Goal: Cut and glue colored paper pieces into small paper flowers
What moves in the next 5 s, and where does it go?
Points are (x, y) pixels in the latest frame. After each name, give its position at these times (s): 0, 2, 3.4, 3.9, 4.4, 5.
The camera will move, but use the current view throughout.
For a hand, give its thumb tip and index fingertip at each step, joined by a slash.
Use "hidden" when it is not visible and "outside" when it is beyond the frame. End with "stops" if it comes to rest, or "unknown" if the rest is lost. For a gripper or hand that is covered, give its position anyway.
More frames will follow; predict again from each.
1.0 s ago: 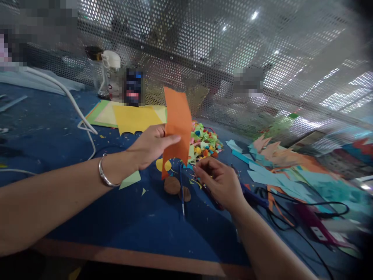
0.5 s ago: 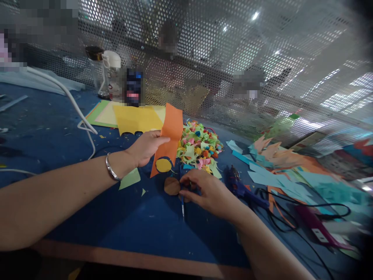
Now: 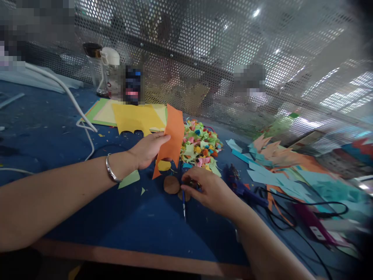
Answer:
orange paper sheet: (171, 140) hidden (143, 151) stops
small wooden disc: (171, 184) (171, 184) (171, 186) (170, 186) (175, 183) (172, 165)
larger wooden disc: (185, 194) (185, 192) (182, 211) stops
bright blue paper strip: (241, 157) (241, 157) (237, 152) (236, 153) (239, 135) (176, 146)
blue pen: (184, 199) (194, 204) (190, 194) stops
right hand: (184, 186)/(183, 186) (182, 188)/(187, 190) (238, 142)/(238, 138) (235, 153)/(235, 151) (234, 134)/(235, 131) (185, 174)/(179, 166)

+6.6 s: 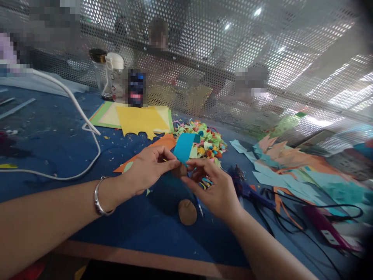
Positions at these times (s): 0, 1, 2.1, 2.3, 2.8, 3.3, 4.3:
small wooden disc: (180, 170) (178, 172) (181, 169) (181, 170) (181, 171) (170, 153) (175, 158)
bright blue paper strip: (184, 148) (176, 148) (177, 149) (177, 149) (176, 149) (167, 135) (171, 139)
left hand: (183, 162)/(176, 165) (175, 154)/(169, 157) (188, 166)/(179, 147) (187, 166)/(181, 148) (186, 168)/(186, 168) (175, 150)/(173, 153) (180, 156)/(178, 159)
right hand: (185, 176)/(187, 166) (180, 180)/(181, 168) (186, 173)/(189, 172) (186, 172)/(188, 179) (185, 172)/(187, 179) (191, 181)/(194, 188) (215, 187)/(222, 194)

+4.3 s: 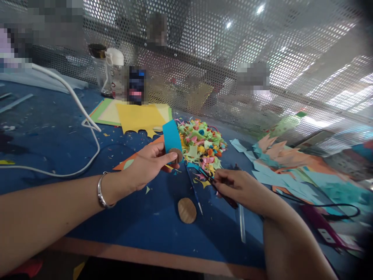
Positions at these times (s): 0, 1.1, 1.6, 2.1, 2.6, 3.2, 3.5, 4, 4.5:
small wooden disc: (175, 156) (185, 165) (182, 163) (185, 168) stops
bright blue paper strip: (171, 137) (179, 147) (177, 145) (181, 149) (183, 150) (185, 150) (185, 151) (187, 152) (190, 153)
dark-handled scissors: (217, 187) (202, 175) (199, 171) (198, 171) stops
left hand: (180, 154)/(179, 157) (190, 162)/(188, 165) (188, 160)/(186, 163) (194, 168)/(189, 168) (193, 169)/(190, 170) (192, 169)/(188, 170) (193, 170)/(188, 170) (189, 169)/(184, 171) (189, 170)/(185, 171)
right hand: (215, 185)/(221, 192) (197, 166)/(196, 174) (200, 164)/(198, 176) (198, 167)/(199, 180) (199, 168)/(200, 182) (199, 170)/(202, 183) stops

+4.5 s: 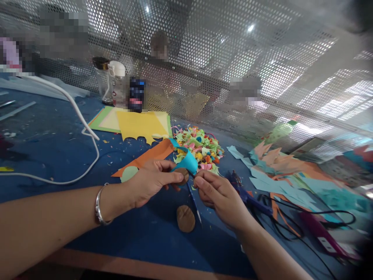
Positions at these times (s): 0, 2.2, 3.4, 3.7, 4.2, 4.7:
small wooden disc: (182, 176) hidden (177, 167) (178, 168) (183, 177) (181, 175)
bright blue paper strip: (188, 160) hidden (186, 151) (186, 151) (196, 155) (198, 157)
right hand: (196, 176)/(201, 191) (193, 176)/(197, 186) (197, 171)/(192, 188) (196, 172)/(194, 191) (195, 175)/(197, 194) (194, 175)/(198, 195)

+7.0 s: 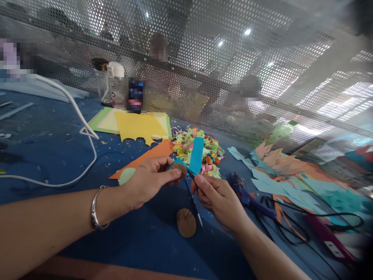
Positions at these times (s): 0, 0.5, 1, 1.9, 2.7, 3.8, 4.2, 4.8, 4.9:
small wooden disc: (179, 171) (183, 180) (181, 177) (182, 176) (182, 176) (182, 182) (182, 186) (183, 174) (181, 170)
dark-handled scissors: (193, 176) (193, 180) (192, 180) (195, 180) (195, 180) (198, 174) (198, 181) (201, 171) (201, 170)
left hand: (185, 171)/(182, 176) (189, 182)/(185, 185) (188, 179)/(186, 181) (187, 180)/(182, 186) (188, 181)/(182, 186) (188, 188)/(181, 194) (185, 195)/(177, 199) (189, 176)/(185, 178) (185, 172)/(183, 174)
right hand: (196, 175)/(194, 195) (194, 177)/(197, 199) (194, 178)/(198, 199) (196, 178)/(201, 199) (195, 179)/(202, 198) (199, 175)/(198, 189) (184, 189)/(189, 188) (200, 176)/(194, 185) (204, 174)/(195, 188)

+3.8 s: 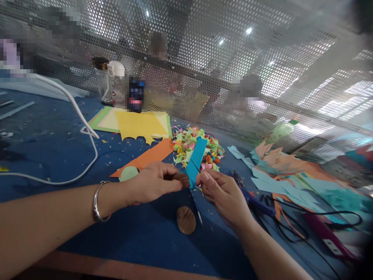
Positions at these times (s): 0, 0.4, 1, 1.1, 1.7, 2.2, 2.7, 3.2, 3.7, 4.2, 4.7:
small wooden disc: (182, 180) (182, 184) (183, 172) (181, 168) (173, 158) (177, 162) (186, 175) (186, 177) (185, 175) (184, 175) (182, 174)
dark-handled scissors: (198, 173) (198, 179) (201, 169) (200, 168) (191, 178) (193, 175) stops
left hand: (187, 186)/(181, 192) (185, 193)/(177, 197) (188, 175)/(185, 176) (185, 170)/(183, 172) (178, 158)/(175, 161) (181, 162)/(177, 164) (190, 178)/(185, 178) (190, 179)/(185, 180) (191, 177)/(186, 179) (189, 176)/(184, 178) (187, 175)/(184, 178)
right hand: (199, 173)/(197, 187) (184, 187)/(189, 186) (200, 174)/(194, 183) (203, 173)/(195, 186) (192, 177)/(193, 197) (195, 174)/(195, 193) (196, 174)/(197, 192) (195, 174)/(198, 194) (196, 175)/(198, 194) (196, 176)/(199, 195) (195, 176)/(201, 197)

